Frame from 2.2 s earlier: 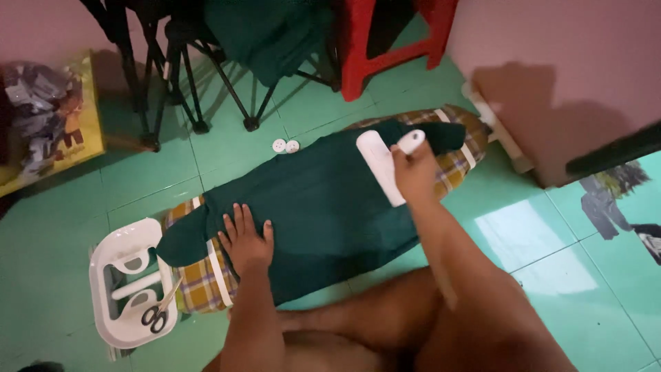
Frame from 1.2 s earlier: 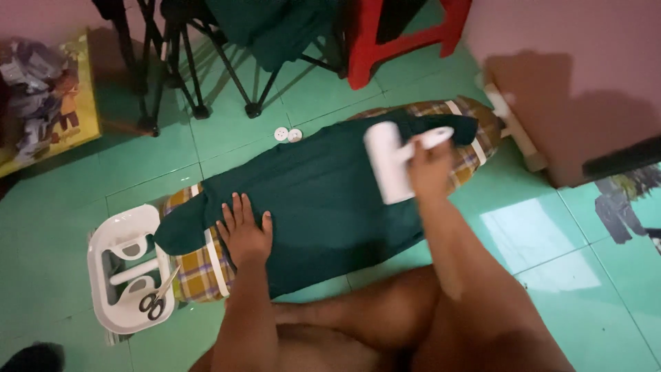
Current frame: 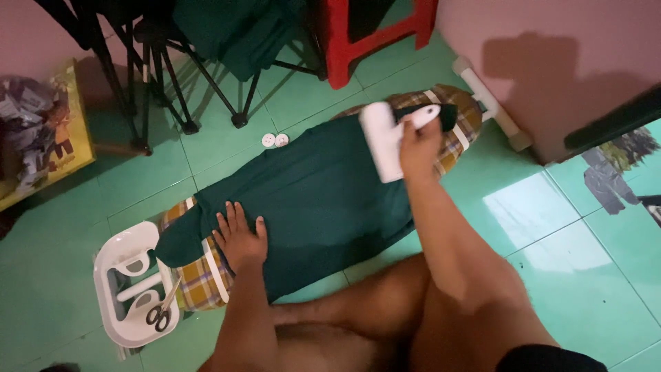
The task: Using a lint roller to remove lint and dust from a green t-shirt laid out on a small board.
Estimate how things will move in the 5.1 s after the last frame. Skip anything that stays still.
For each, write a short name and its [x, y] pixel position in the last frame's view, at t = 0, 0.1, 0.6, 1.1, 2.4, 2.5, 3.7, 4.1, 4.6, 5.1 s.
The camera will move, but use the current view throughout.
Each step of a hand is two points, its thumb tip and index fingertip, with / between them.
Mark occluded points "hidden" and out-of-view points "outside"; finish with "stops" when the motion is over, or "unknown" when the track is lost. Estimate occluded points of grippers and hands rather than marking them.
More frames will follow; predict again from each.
white lint roller: [388, 139] [352, 160] [395, 137] [373, 153] [382, 146] [364, 154] [375, 142] [380, 151] [354, 174] [340, 181]
right hand: [403, 122]/[412, 118] [370, 140]/[376, 135] [408, 120]/[415, 117] [391, 134]/[397, 129] [404, 126]/[410, 122] [382, 135]/[388, 128] [396, 125]/[401, 122] [402, 132]/[409, 127] [375, 149]/[379, 149] [362, 154]/[365, 151]

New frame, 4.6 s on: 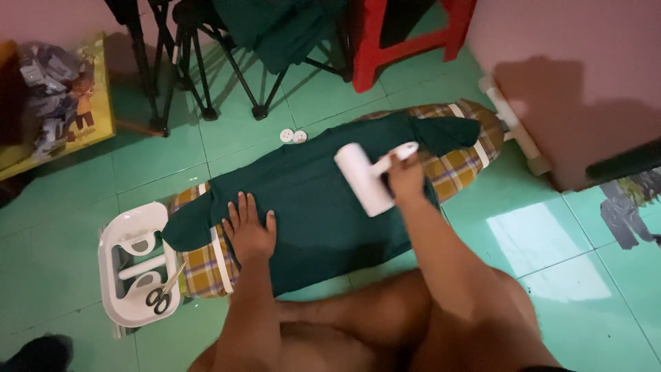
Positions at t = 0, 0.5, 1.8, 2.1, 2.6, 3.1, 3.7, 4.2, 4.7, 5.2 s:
white lint roller: [368, 178] [354, 183] [368, 184] [409, 156] [398, 149] [355, 179] [357, 182] [378, 187] [365, 196] [367, 174]
right hand: [391, 154]/[394, 155] [378, 158]/[381, 156] [390, 157]/[395, 157] [436, 135]/[443, 133] [424, 131]/[430, 129] [380, 153]/[384, 154] [387, 154]/[391, 156] [406, 160]/[413, 160] [391, 162]/[393, 168] [400, 154]/[406, 148]

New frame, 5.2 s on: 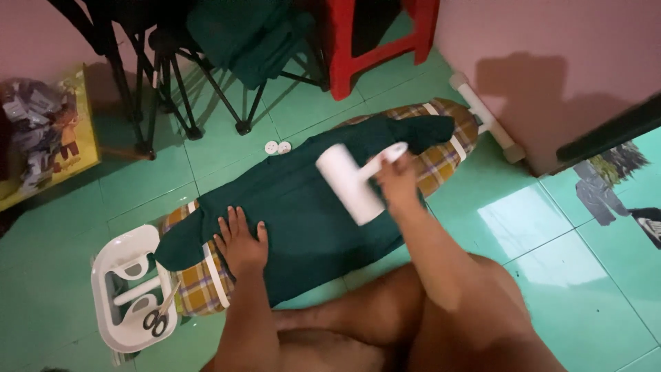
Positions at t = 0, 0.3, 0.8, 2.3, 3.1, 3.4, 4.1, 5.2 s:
white lint roller: [354, 182] [381, 180] [352, 204] [376, 172] [344, 203] [379, 179] [382, 177] [385, 171]
right hand: [385, 160]/[390, 153] [402, 159]/[409, 157] [367, 172]/[373, 171] [398, 149]/[402, 149] [365, 170]/[370, 172] [401, 155]/[409, 154] [405, 153]/[413, 153] [395, 149]/[405, 155]

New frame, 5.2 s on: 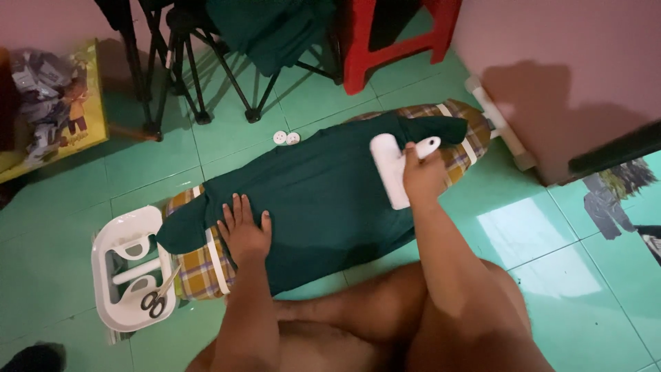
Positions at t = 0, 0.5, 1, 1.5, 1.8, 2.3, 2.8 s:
white lint roller: [395, 168] [396, 171] [369, 193] [362, 196] [399, 169] [400, 172] [371, 179]
left hand: [265, 214]/[244, 198] [265, 214]/[244, 198] [264, 214]/[244, 198] [265, 214]/[244, 197] [265, 214]/[244, 198] [264, 214]/[243, 198] [307, 210]/[298, 183]
right hand: [406, 147]/[416, 154] [412, 145]/[417, 151] [383, 161]/[386, 168] [380, 163]/[382, 171] [420, 144]/[423, 149] [421, 148]/[429, 151] [396, 156]/[395, 154]

